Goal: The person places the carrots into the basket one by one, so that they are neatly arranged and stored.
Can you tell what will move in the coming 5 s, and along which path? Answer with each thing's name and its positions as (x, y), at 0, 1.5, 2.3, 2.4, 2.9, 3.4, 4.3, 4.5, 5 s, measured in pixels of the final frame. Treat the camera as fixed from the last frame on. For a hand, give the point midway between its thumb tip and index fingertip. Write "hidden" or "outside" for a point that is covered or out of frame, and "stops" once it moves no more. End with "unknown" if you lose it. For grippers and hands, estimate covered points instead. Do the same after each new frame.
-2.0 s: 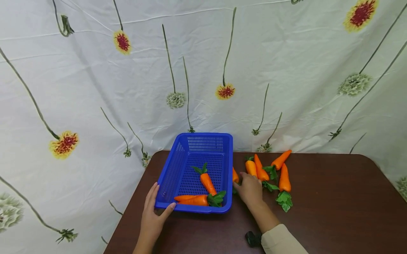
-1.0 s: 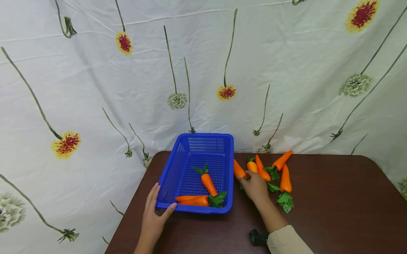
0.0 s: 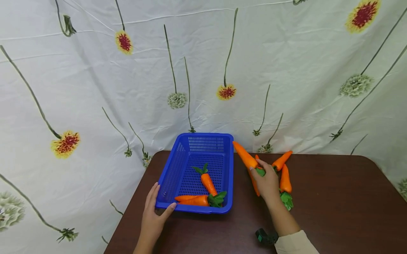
orange toy carrot: (246, 157) (200, 177) (191, 183) stops
right hand: (245, 162) (204, 179) (195, 184) (195, 184) (197, 184) (201, 182) (228, 168) (234, 166) (242, 169)

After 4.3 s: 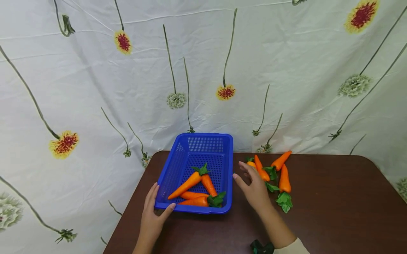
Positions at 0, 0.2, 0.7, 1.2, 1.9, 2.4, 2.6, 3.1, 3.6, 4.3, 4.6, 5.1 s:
yellow-orange toy carrot: (252, 166) (252, 166) (252, 166) (253, 174) (253, 174) (253, 174) (252, 175) (252, 175) (252, 172) (249, 165) (242, 165) (227, 173)
right hand: (228, 168) (233, 167) (242, 169) (245, 176) (247, 178) (247, 180) (247, 180) (247, 180) (247, 178) (245, 170) (239, 170) (226, 175)

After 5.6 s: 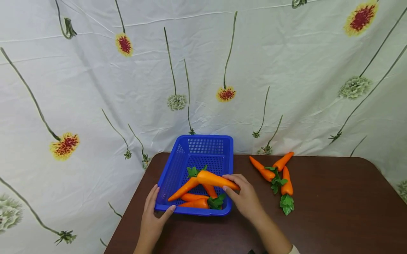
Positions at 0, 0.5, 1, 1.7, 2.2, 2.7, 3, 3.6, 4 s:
yellow-orange toy carrot: (216, 181) (203, 187) (198, 189) stops
right hand: (214, 182) (202, 187) (198, 188) (198, 186) (204, 181) (218, 174) (226, 171) (240, 169) (251, 167)

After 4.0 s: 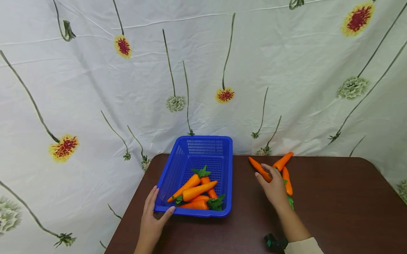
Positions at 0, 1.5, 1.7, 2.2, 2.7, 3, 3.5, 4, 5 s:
orange toy carrot: (261, 169) (261, 171) (260, 172) (263, 172) (263, 172) (263, 171) (259, 166) (249, 165) (218, 181)
right hand: (250, 168) (257, 173) (257, 175) (259, 177) (259, 177) (259, 176) (256, 171) (246, 169) (220, 183)

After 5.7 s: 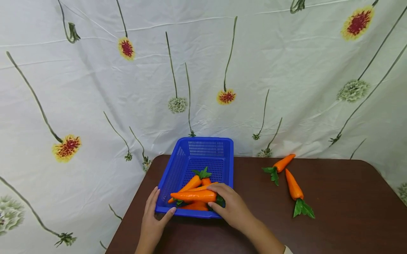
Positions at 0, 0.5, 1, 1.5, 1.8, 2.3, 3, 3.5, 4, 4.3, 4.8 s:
orange toy carrot: (196, 196) (192, 198) (194, 204) stops
right hand: (199, 196) (194, 196) (197, 193) (202, 190) (208, 187) (228, 177) (257, 171) (274, 170) (284, 174) (286, 178) (288, 184)

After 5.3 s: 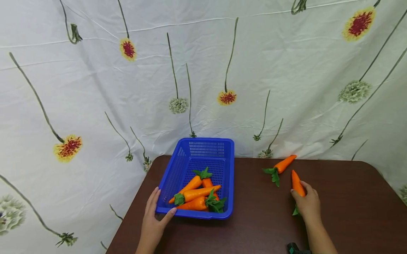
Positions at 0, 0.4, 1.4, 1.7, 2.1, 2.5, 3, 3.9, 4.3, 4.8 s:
orange toy carrot: (298, 185) (298, 184) (292, 177) (284, 174) (265, 172) (252, 174) (230, 180) (201, 191) (195, 193) (195, 192)
right hand: (288, 184) (290, 184) (284, 177) (277, 177) (260, 175) (248, 178) (229, 184) (204, 191) (199, 191) (198, 189)

